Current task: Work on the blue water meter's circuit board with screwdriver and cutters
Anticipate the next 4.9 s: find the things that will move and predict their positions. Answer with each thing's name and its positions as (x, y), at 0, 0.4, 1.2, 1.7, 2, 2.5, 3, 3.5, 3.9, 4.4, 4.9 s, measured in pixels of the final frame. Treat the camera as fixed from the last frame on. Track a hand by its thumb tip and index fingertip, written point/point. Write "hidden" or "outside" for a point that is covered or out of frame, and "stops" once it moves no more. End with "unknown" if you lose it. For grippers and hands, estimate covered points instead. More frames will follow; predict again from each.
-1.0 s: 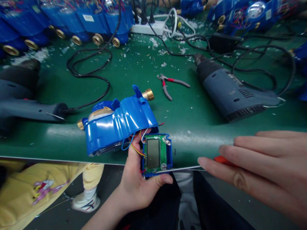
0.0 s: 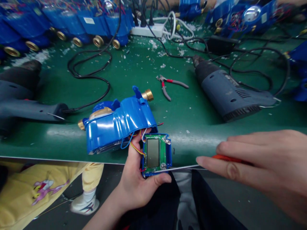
circuit board with LCD in blue housing: (157, 154) (156, 155) (157, 153) (158, 154) (156, 154) (156, 153) (157, 152) (158, 151) (162, 146) (161, 149) (163, 146)
orange-handled screwdriver: (212, 161) (207, 161) (205, 164) (210, 162) (205, 159) (203, 166) (203, 133) (185, 110) stops
left hand: (176, 177)/(155, 129) (176, 178)/(154, 129) (174, 174)/(153, 128) (174, 179)/(153, 129) (175, 183)/(151, 129) (177, 178)/(151, 129) (174, 175)/(149, 130) (169, 178)/(151, 126) (132, 172)/(124, 167) (145, 161)/(157, 164) (119, 187)/(133, 197)
right hand: (230, 173)/(198, 155) (228, 163)/(198, 157) (225, 166)/(194, 162) (225, 174)/(205, 151) (206, 164)/(192, 144) (226, 168)/(190, 163) (211, 143)/(198, 124) (156, 194)/(170, 119) (157, 172)/(164, 124) (155, 171)/(162, 127) (158, 170)/(165, 124)

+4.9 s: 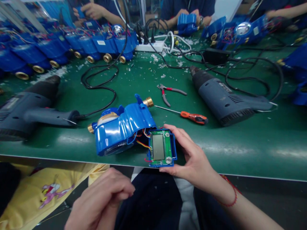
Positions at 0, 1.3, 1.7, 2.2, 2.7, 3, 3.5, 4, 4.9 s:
circuit board with LCD in blue housing: (162, 148) (163, 147) (162, 149) (162, 150) (161, 153) (162, 151) (158, 154) (155, 152) (154, 152)
left hand: (121, 185)/(132, 194) (125, 183)/(124, 200) (146, 167)/(143, 160) (153, 159)/(147, 150) (143, 147)/(145, 158) (118, 164)/(129, 168) (164, 169)/(147, 140) (167, 174)/(148, 141) (168, 178)/(148, 142)
right hand: (157, 170)/(163, 128) (160, 171)/(163, 125) (161, 176)/(161, 128) (161, 160)/(157, 140) (159, 164)/(157, 142) (163, 160)/(158, 139) (162, 160)/(164, 137) (164, 160)/(163, 167) (161, 160)/(160, 167)

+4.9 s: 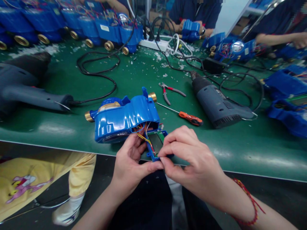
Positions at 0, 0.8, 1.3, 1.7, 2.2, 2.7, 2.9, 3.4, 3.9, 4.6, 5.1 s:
left hand: (167, 169)/(152, 134) (162, 160)/(151, 128) (164, 164)/(151, 129) (162, 162)/(150, 130) (163, 166)/(151, 134) (160, 162)/(150, 130) (161, 164)/(150, 132) (163, 169)/(150, 134) (163, 165)/(150, 130) (164, 163)/(151, 133) (160, 157)/(151, 133)
right hand: (162, 152)/(161, 158) (170, 137)/(171, 147) (165, 148)/(162, 153) (165, 150)/(163, 156) (167, 149)/(166, 155) (163, 152)/(163, 156) (162, 153)/(163, 158) (163, 157)/(162, 162) (172, 140)/(173, 150) (165, 146)/(165, 152) (158, 150)/(161, 154)

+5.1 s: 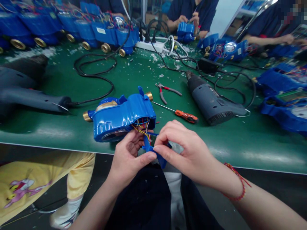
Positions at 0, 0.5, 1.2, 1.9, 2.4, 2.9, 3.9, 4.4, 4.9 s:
circuit board with LCD in blue housing: (151, 144) (157, 148) (147, 159) (140, 163) (141, 162) (141, 164) (141, 162) (144, 164) (140, 164)
red and gray cutters: (165, 90) (165, 90) (167, 86) (183, 155) (180, 150) (178, 150) (178, 148) (179, 146) (179, 144)
left hand: (156, 153)/(148, 131) (153, 144)/(151, 131) (140, 150)/(138, 138) (142, 146)/(141, 139) (144, 150)/(143, 138) (140, 151)/(143, 139) (143, 150)/(143, 139) (149, 151)/(145, 138) (144, 148)/(144, 137)
right hand: (154, 146)/(158, 150) (178, 120)/(176, 113) (169, 94)/(168, 92) (179, 166)/(172, 162) (180, 157)/(180, 161) (183, 156)/(174, 164) (182, 155)/(176, 161) (185, 148)/(177, 155) (181, 153)/(177, 156)

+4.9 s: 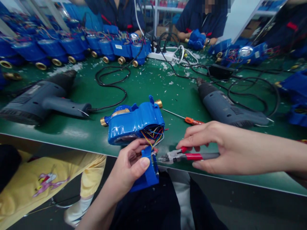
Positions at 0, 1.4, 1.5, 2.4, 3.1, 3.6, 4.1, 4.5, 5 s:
red and gray cutters: (189, 155) (183, 158) (182, 158) (183, 157) (183, 155) (190, 156) (167, 157) (178, 140) (189, 168)
right hand: (191, 163)/(186, 166) (189, 165)/(179, 170) (189, 165)/(181, 171) (189, 164)/(182, 170) (187, 164)/(179, 169) (192, 166)/(202, 170) (155, 164)/(161, 161) (165, 149)/(172, 149) (187, 172)/(176, 170)

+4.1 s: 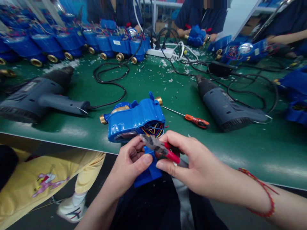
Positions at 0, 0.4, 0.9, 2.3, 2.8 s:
red and gray cutters: (168, 153) (180, 136) (190, 164) (188, 155) (190, 156)
right hand: (157, 160)/(162, 158) (166, 146)/(173, 146) (188, 168)/(177, 166) (199, 159)/(191, 169) (196, 154)/(188, 162)

